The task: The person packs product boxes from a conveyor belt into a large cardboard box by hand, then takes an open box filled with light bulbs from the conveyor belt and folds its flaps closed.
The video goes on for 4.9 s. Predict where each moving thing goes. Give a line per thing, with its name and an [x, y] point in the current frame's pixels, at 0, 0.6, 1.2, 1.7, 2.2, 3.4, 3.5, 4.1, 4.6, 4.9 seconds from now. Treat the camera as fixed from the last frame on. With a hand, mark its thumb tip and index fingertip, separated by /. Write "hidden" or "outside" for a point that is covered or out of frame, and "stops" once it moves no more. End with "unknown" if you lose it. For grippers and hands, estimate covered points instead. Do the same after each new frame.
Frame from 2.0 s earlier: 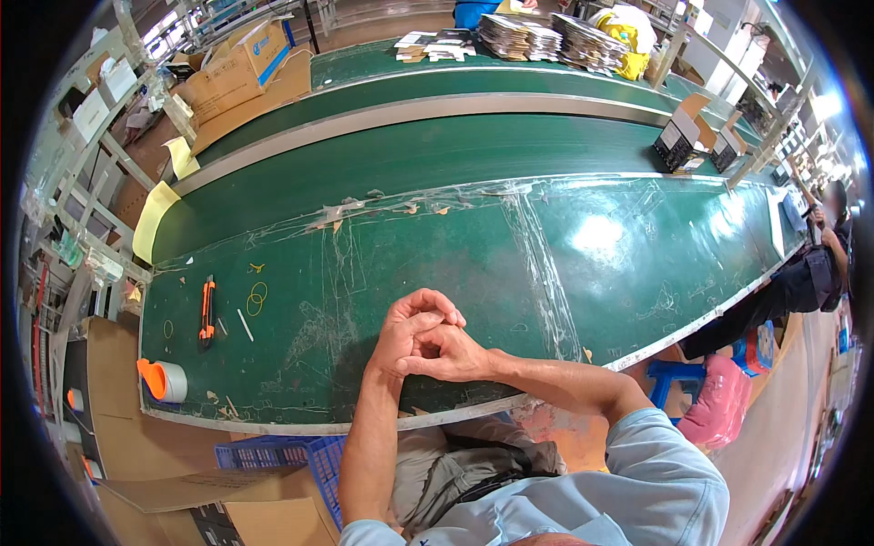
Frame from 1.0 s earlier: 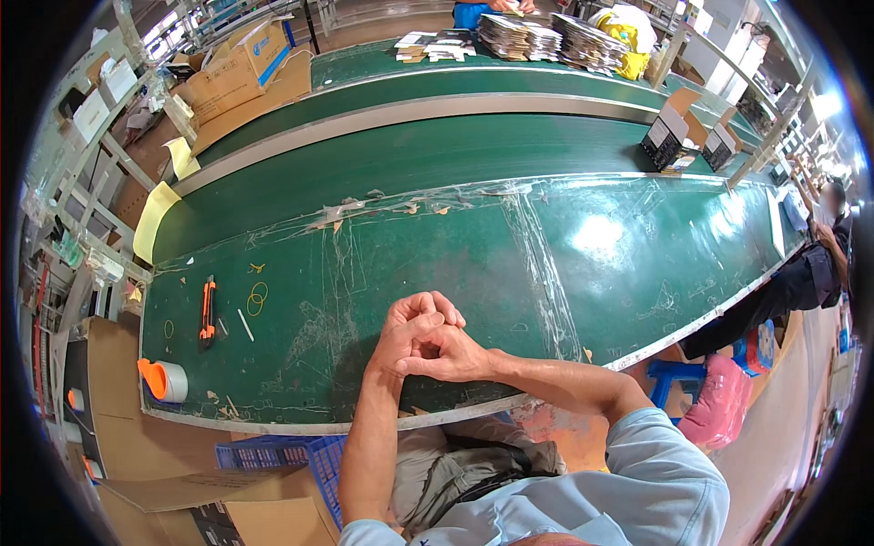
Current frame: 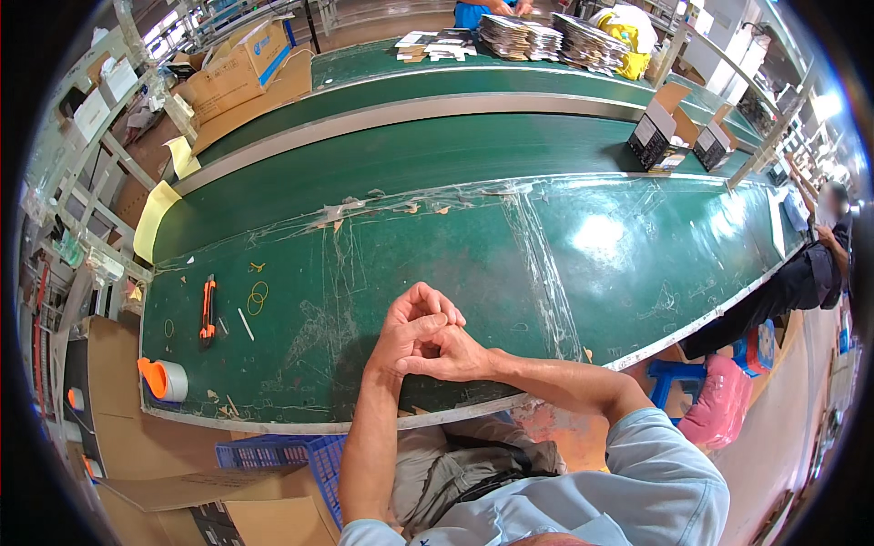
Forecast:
black cardboard box of light bulbs: [660, 135] [660, 135] [660, 135] [660, 135] [660, 135] [627, 131] [632, 131] [497, 315] [396, 332] [389, 342]
left hand: [444, 315]/[432, 313] [441, 313]/[424, 317] [440, 313]/[420, 325] [437, 315]/[422, 326] [431, 302]/[426, 313] [452, 299]/[444, 302] [455, 298]/[446, 301] [396, 280]/[387, 239] [362, 236]/[364, 205] [405, 264]/[368, 217]
right hand: [400, 368]/[411, 356] [401, 369]/[417, 358] [400, 369]/[416, 359] [400, 371]/[417, 361] [399, 364]/[419, 360] [586, 122]/[600, 116] [593, 120]/[604, 115] [480, 321]/[455, 260] [463, 233]/[455, 203] [432, 252]/[438, 198]

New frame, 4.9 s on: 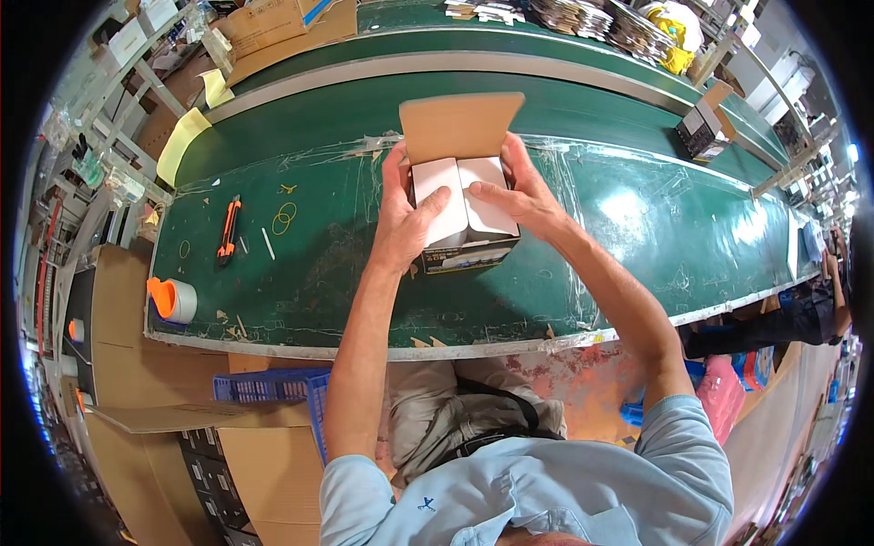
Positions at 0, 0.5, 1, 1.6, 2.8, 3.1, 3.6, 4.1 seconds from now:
black cardboard box of light bulbs: [462, 212] [484, 230] [481, 233] [486, 228] [468, 239] [459, 248] [448, 249] [445, 242]
left hand: [447, 191]/[415, 144] [411, 216]/[403, 189] [486, 286]/[479, 265] [460, 244]/[437, 197] [454, 253]/[457, 213] [455, 252]/[457, 213] stops
right hand: [475, 184]/[484, 137] [497, 242]/[473, 185] [497, 249]/[457, 182] [491, 236]/[458, 180] [497, 231]/[486, 217] [498, 238]/[500, 237] [482, 256]/[489, 239] [592, 331]/[583, 325]

